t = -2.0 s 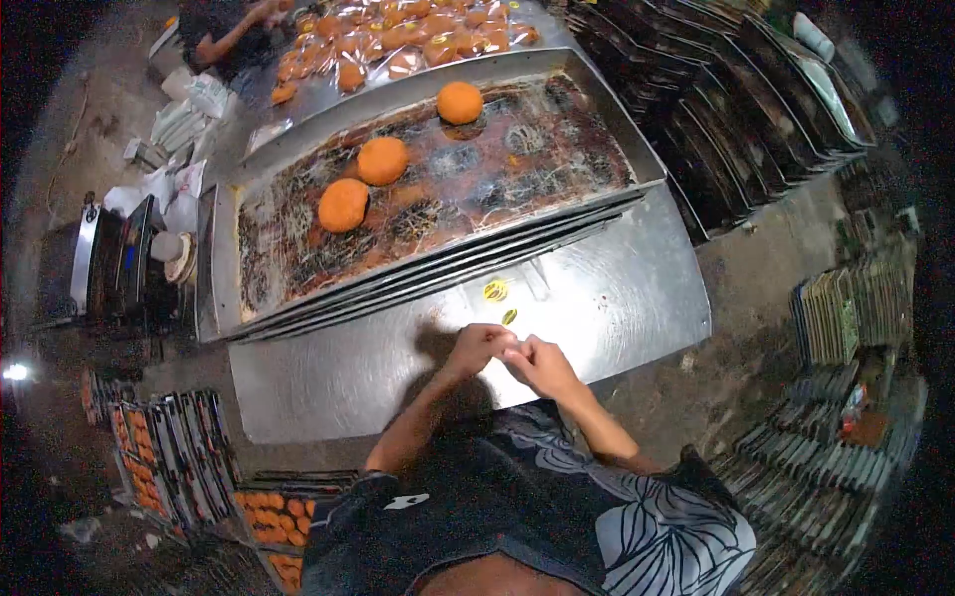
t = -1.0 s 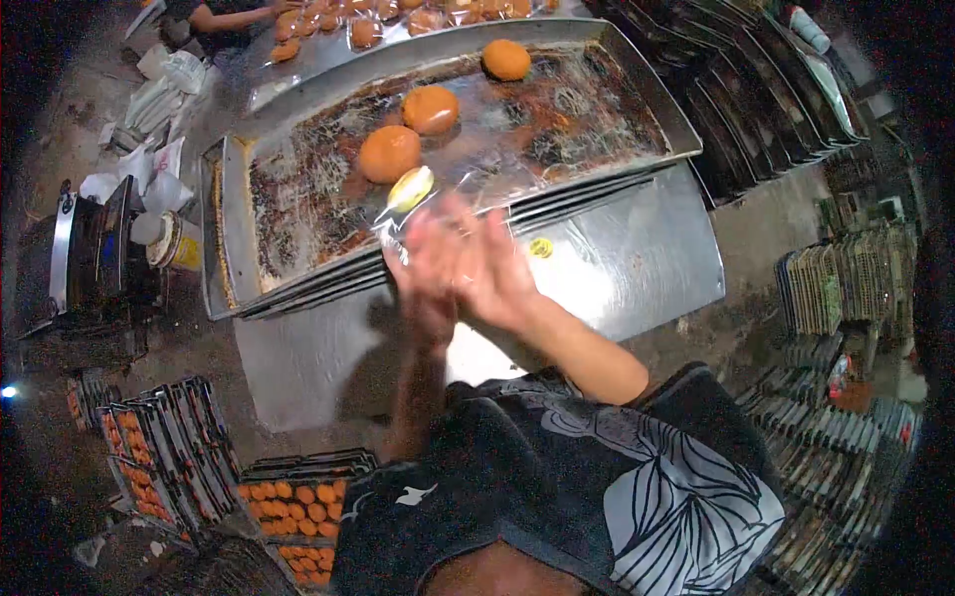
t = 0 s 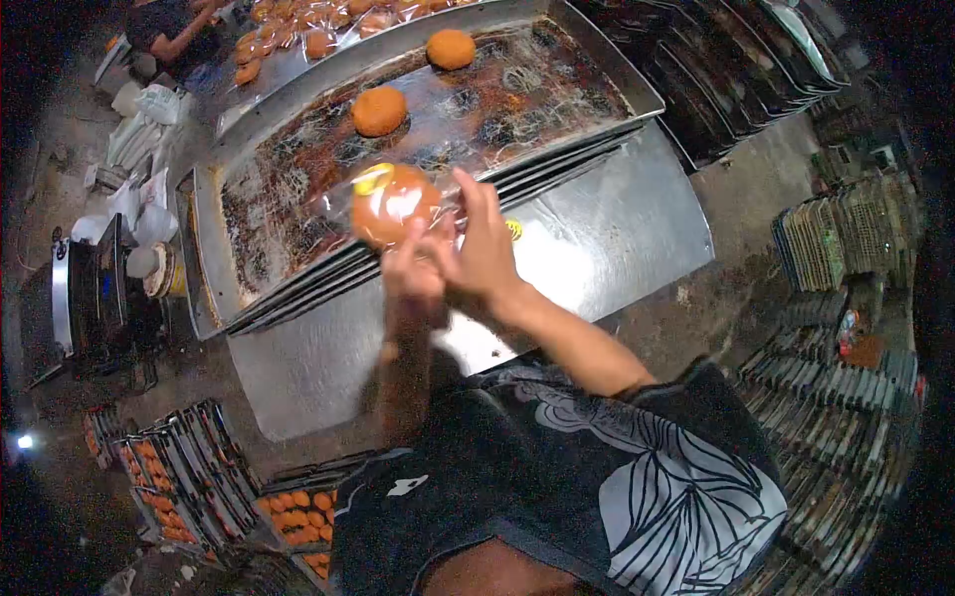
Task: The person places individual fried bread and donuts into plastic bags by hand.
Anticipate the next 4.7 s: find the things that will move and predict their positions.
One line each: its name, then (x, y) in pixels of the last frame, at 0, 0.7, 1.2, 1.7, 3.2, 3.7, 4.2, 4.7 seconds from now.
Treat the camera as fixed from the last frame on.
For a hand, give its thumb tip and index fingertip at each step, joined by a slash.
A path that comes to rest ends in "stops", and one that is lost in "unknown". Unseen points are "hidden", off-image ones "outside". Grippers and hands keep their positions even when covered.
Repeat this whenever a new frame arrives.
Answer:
round orange fried bun: (395, 206) (515, 87) hidden hidden hidden hidden hidden hidden
round orange fried bun: (379, 110) (379, 110) (379, 110) (379, 110) (477, 139) hidden hidden hidden
clear plastic bag with yellow label: (388, 206) (531, 77) hidden hidden hidden hidden hidden hidden
clear plastic bag with yellow label: hidden (518, 245) (526, 230) (545, 267) (487, 131) hidden hidden hidden
clear plastic bag with yellow label: hidden hidden hidden hidden hidden (525, 305) (525, 262) (498, 194)
left hand: (420, 229)/(428, 214) (530, 290)/(530, 285) (518, 262)/(518, 265) (544, 274)/(540, 268) (531, 273)/(527, 260) (528, 296)/(519, 287) (548, 267)/(545, 269) (533, 240)/(533, 228)
right hand: (432, 233)/(453, 173) (539, 60)/(556, 50) (514, 182)/(503, 180) (549, 285)/(553, 282) (490, 99)/(496, 81) (551, 321)/(550, 315) (557, 275)/(557, 271) (543, 197)/(511, 193)

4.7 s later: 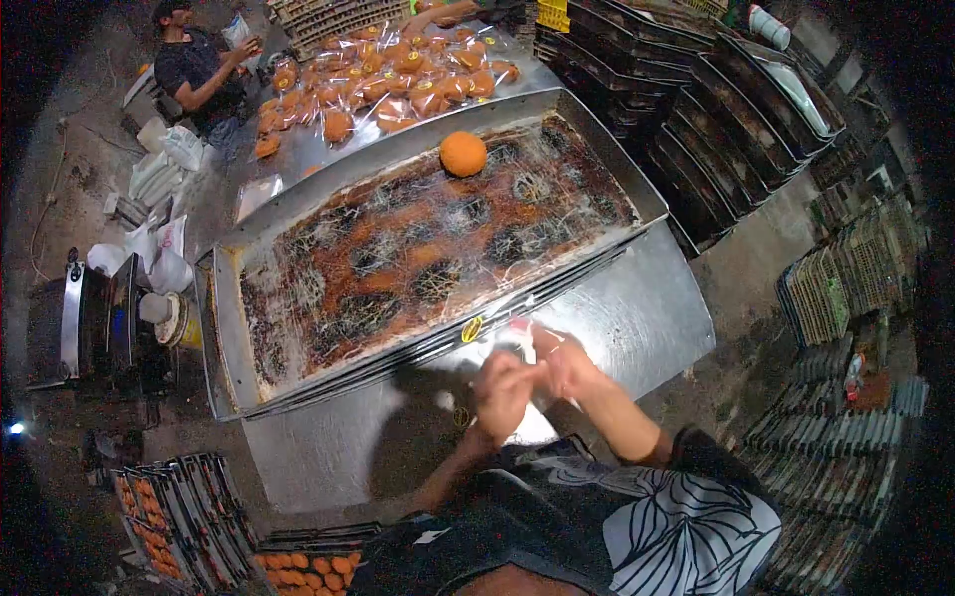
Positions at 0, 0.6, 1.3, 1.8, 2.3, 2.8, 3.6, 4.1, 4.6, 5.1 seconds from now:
round orange fried bun: (463, 153) (447, 149) (379, 367) hidden hidden hidden hidden hidden hidden hidden
metal baking tray of buns: hidden hidden hidden (351, 591) (351, 591) (349, 565) (430, 560) (460, 561) (349, 454) (352, 345)
clear plastic bag with yellow label: (504, 328) (282, 368) (391, 370) hidden hidden hidden hidden hidden hidden hidden
left hand: (535, 372)/(536, 363) (266, 381)/(269, 360) (433, 389)/(433, 373) (468, 571)/(455, 560) outside (428, 527)/(432, 525) (561, 547)/(563, 540) outside outside (184, 492)/(185, 492)
right hand: (546, 329)/(517, 324) (436, 159)/(450, 146) (442, 347)/(434, 322) (403, 494)/(390, 483) (485, 430)/(477, 429) (412, 520)/(412, 508) (385, 526)/(392, 524) (455, 503)/(464, 498) (486, 468)/(478, 464) (443, 518)/(483, 485)

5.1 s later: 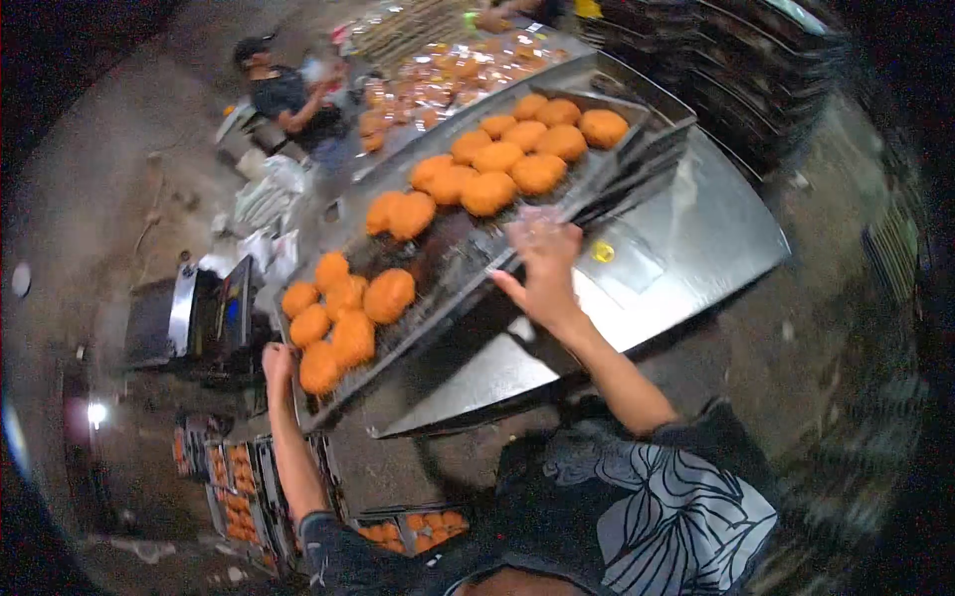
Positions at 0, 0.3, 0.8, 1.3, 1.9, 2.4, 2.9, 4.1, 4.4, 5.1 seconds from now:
metal baking tray of buns: (451, 238) (465, 191) (473, 199) stops
round orange fried bun: (539, 173) (539, 173) (539, 173) (539, 173) (539, 173) (539, 173) (478, 183) hidden hidden hidden
clear plastic bag with yellow label: hidden hidden hidden (560, 305) (607, 258) (473, 213) (436, 191) hidden hidden hidden
clear plastic bag with yellow label: hidden hidden hidden hidden hidden hidden hidden (593, 236) (611, 248) (430, 213)
left hand: (283, 348)/(284, 355) (391, 250)/(383, 240) (449, 258)/(433, 249) (594, 328)/(575, 311) (611, 263)/(609, 265) (465, 206)/(476, 202) (439, 193)/(438, 181) (609, 273)/(608, 276) (620, 256)/(618, 258) (420, 215)/(424, 209)
right hand: (499, 285)/(525, 239) (470, 211)/(483, 202) (597, 237)/(616, 226) (615, 248)/(637, 237) (618, 256)/(620, 257) (511, 187)/(511, 186) (496, 192)/(478, 143) (592, 218)/(586, 213) (628, 256)/(636, 260) (484, 190)/(483, 158)

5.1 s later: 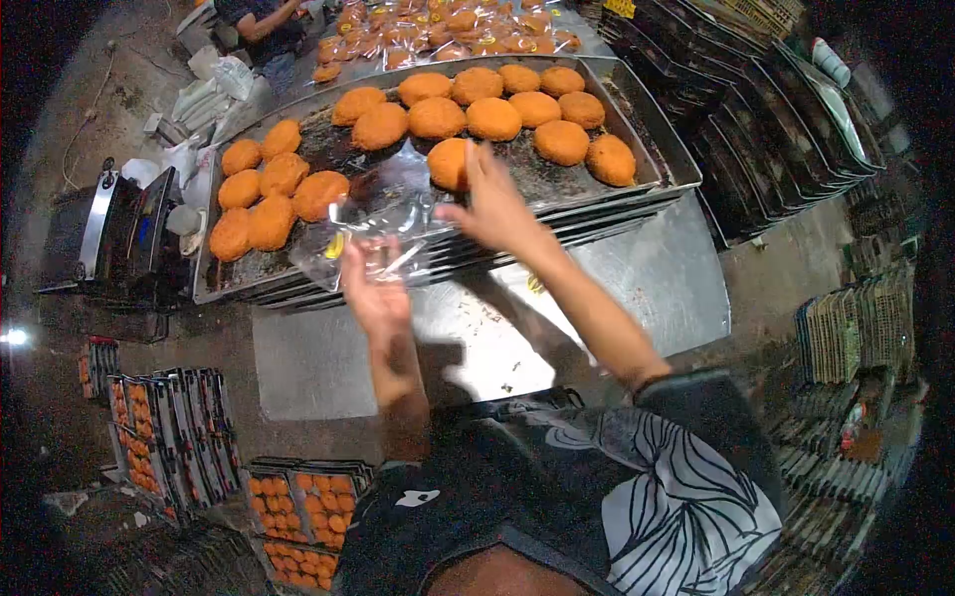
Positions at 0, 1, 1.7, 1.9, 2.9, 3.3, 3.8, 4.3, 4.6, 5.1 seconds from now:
round orange fried bun: (452, 164) (523, 210) hidden hidden hidden hidden hidden hidden hidden hidden
round orange fried bun: (319, 195) (319, 195) (319, 195) (319, 195) (358, 292) (485, 212) hidden hidden hidden hidden
round orange fried bun: hidden hidden hidden hidden hidden (240, 157) (240, 157) (240, 157) (240, 157) (278, 152)
clear plastic bag with yellow label: (366, 243) (549, 225) hidden hidden hidden hidden hidden hidden hidden hidden
clear plastic bag with yellow label: hidden hidden (565, 303) (558, 310) (313, 278) (504, 216) hidden hidden hidden hidden
clear plastic bag with yellow label: hidden hidden hidden hidden hidden hidden (557, 314) (552, 254) (271, 311) (242, 368)
left hand: (351, 247)/(359, 233) (561, 288)/(561, 273) (573, 327)/(572, 328) (566, 322)/(564, 319) (305, 289)/(307, 263) (545, 288)/(544, 267) (560, 311)/(559, 314) (552, 298)/(547, 284) (277, 319)/(286, 295) (236, 374)/(235, 359)
right hand: (446, 221)/(459, 169) (577, 222)/(586, 197) (585, 326)/(578, 323) (577, 318)/(566, 309) (365, 310)/(340, 236) (537, 178)/(543, 170) (566, 326)/(564, 326) (556, 237)/(528, 228) (271, 281)/(279, 283) (262, 167)/(261, 148)

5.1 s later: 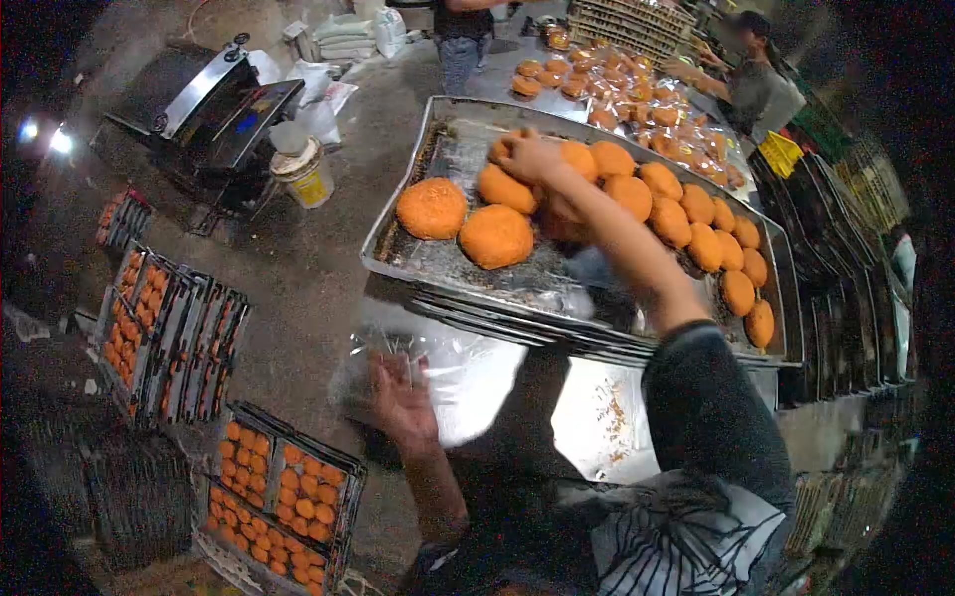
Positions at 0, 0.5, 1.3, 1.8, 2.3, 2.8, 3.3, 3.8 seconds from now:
round orange fried bun: (507, 149) (620, 346) (802, 229) hidden hidden hidden hidden hidden
round orange fried bun: hidden (654, 308) (654, 308) (654, 308) (654, 308) (689, 368) (713, 387) (695, 405)
clear plastic bag with yellow label: (385, 370) (571, 327) (821, 249) hidden hidden hidden hidden hidden
clear plastic bag with yellow label: hidden hidden (652, 400) (685, 438) (667, 380) (625, 330) (754, 339) (724, 356)
left hand: (377, 374)/(376, 353) (594, 367)/(575, 316) (651, 440)/(650, 427) (688, 453)/(677, 444) (659, 379)/(658, 355) (620, 339)/(620, 303) (731, 376)/(745, 361) (720, 389)/(712, 352)
right hand: (497, 157)/(500, 135) (619, 396)/(702, 335) (776, 326)/(791, 296) (693, 455)/(693, 459) (714, 394)/(691, 372) (729, 390)/(742, 337) (739, 405)/(781, 364) (703, 445)/(761, 400)

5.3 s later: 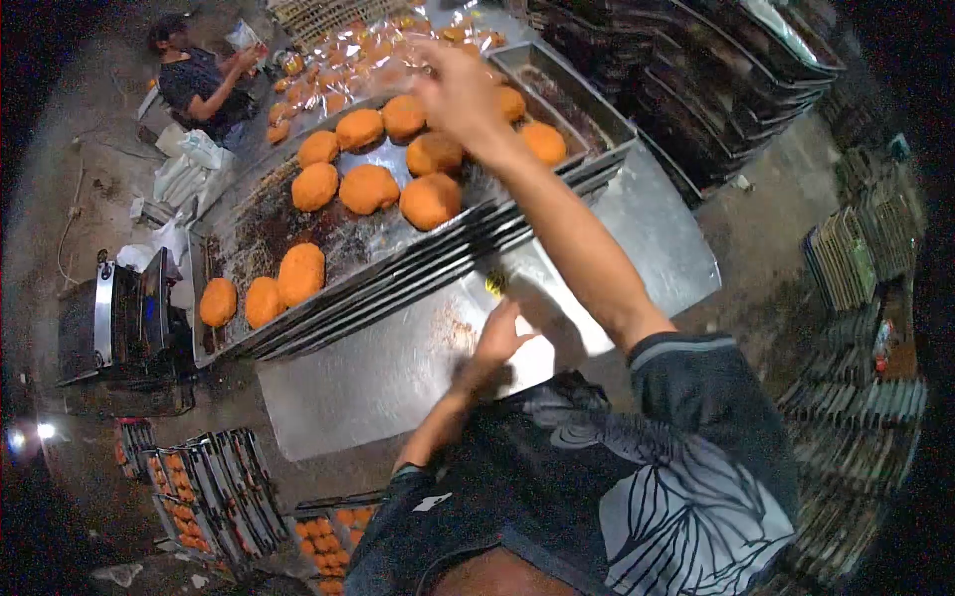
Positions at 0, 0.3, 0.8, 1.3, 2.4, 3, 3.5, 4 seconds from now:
round orange fried bun: (369, 189) (369, 189) (369, 189) (369, 189) (403, 270) (442, 213) hidden hidden
clear plastic bag with yellow label: hidden (514, 335) (520, 315) (458, 298) (349, 260) (454, 226) hidden hidden
clear plastic bag with yellow label: hidden hidden hidden hidden hidden hidden (530, 321) (496, 282)
left hand: (537, 335)/(521, 306) (512, 320)/(513, 320) (548, 325)/(545, 322) (506, 327)/(505, 315) (366, 290)/(347, 270) (494, 300)/(501, 299) (539, 329)/(538, 325) (526, 322)/(522, 306)
right hand: (412, 77)/(416, 50) (527, 334)/(527, 334) (550, 313)/(559, 315) (497, 263)/(479, 269) (417, 314)/(413, 239) (495, 215)/(495, 196) (547, 343)/(545, 339) (530, 271)/(506, 259)

